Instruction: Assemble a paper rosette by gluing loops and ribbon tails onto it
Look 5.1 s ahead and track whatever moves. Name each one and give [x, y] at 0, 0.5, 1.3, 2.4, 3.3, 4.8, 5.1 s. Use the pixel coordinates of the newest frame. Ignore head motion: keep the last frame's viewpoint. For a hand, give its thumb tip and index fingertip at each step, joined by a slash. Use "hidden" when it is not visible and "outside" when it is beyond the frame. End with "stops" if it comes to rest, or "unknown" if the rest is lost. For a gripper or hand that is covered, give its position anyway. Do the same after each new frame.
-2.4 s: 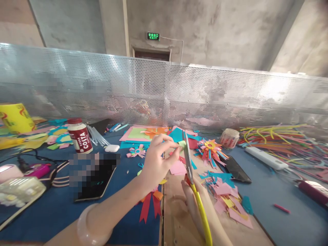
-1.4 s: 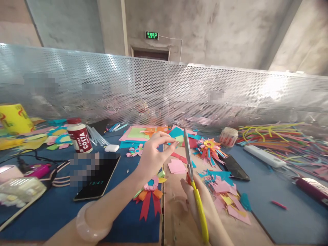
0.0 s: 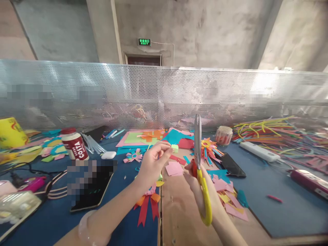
yellow and red handled scissors: [199, 171] [188, 169] [190, 168] [190, 169] [192, 175] [185, 181] [184, 181]
light green paper loop: [175, 148] hidden hidden [166, 147] [170, 141] stops
left hand: [172, 149]/[172, 153] [163, 142]/[164, 147] [168, 146]/[167, 151] [170, 148]/[170, 150] [169, 151]/[169, 153] [168, 150]/[170, 150] [168, 150]/[171, 149]
right hand: [185, 171]/[187, 171] [186, 178]/[194, 173] [187, 174]/[194, 173] [191, 175]/[195, 176] [181, 177]/[185, 185] [177, 187]/[181, 191] [177, 183]/[181, 193]

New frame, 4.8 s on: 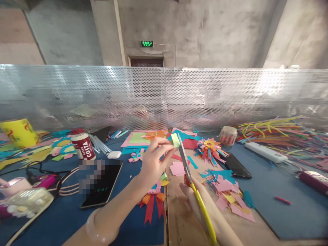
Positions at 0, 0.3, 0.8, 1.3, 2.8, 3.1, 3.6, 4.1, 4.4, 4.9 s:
yellow and red handled scissors: [191, 180] [190, 180] [195, 177] [182, 142] [179, 147] stops
light green paper loop: [175, 140] [175, 140] [172, 138] [158, 144] [159, 148] [161, 150] stops
red paper piece: [190, 144] [190, 144] [190, 144] hidden [200, 154] [213, 155] hidden hidden hidden hidden
left hand: [173, 150]/[175, 149] [174, 150]/[177, 149] [171, 146]/[172, 146] [157, 149]/[158, 150] [159, 155]/[159, 155] [161, 157]/[161, 157] stops
right hand: [182, 186]/[186, 190] [183, 182]/[187, 192] [189, 175]/[190, 187] [180, 143]/[180, 139] [192, 145]/[194, 149] [209, 147]/[210, 151] [186, 154]/[175, 148] [208, 176]/[188, 166] [197, 168]/[181, 156] [210, 176]/[191, 167]

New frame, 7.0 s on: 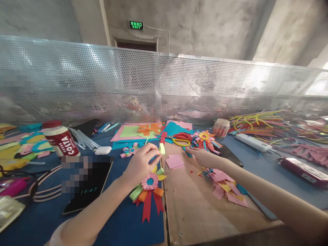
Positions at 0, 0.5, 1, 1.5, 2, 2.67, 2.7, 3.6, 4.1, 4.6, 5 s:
narrow blue paper strip: [183, 150] [177, 146] stops

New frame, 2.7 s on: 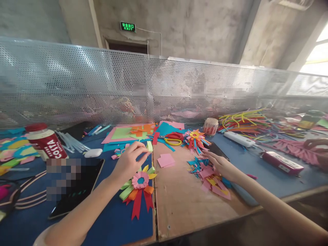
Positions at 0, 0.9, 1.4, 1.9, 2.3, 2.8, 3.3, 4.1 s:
light green paper loop: [150, 146] [151, 148] [152, 148] [151, 148] [151, 148] [152, 149] [152, 149] [149, 153]
pile of colored paper scraps: [210, 175] [210, 176] [208, 175] [209, 179] [210, 181] [207, 182] [207, 179] [203, 173]
right hand: [208, 155]/[201, 152] [214, 184]/[207, 157] [209, 180]/[204, 157] [198, 164]/[183, 154] [198, 164]/[182, 155] [204, 175]/[187, 168] [198, 186]/[194, 164] [149, 158]/[147, 147]

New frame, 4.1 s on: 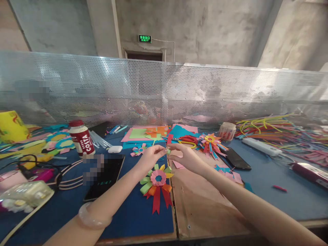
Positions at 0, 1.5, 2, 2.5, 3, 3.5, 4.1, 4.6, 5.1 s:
light green paper loop: [168, 151] [176, 175] [173, 181] stops
left hand: [169, 150]/[169, 154] [161, 166]/[159, 160] [157, 174]/[156, 164] stops
right hand: [168, 155]/[166, 146] [179, 173]/[181, 176] [174, 178]/[176, 181] [174, 183]/[175, 180] [177, 185]/[176, 180] [177, 183]/[178, 180] [174, 183]/[178, 180] [174, 184]/[177, 181] [174, 184]/[175, 180]

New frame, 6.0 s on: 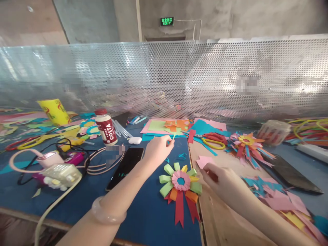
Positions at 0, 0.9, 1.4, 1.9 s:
left hand: [174, 141]/[171, 146] [175, 186]/[179, 185] [173, 195]/[172, 199] [170, 192]/[174, 197]
right hand: [203, 170]/[209, 181] [209, 203]/[191, 194] [201, 209]/[191, 196] [202, 205]/[190, 193]

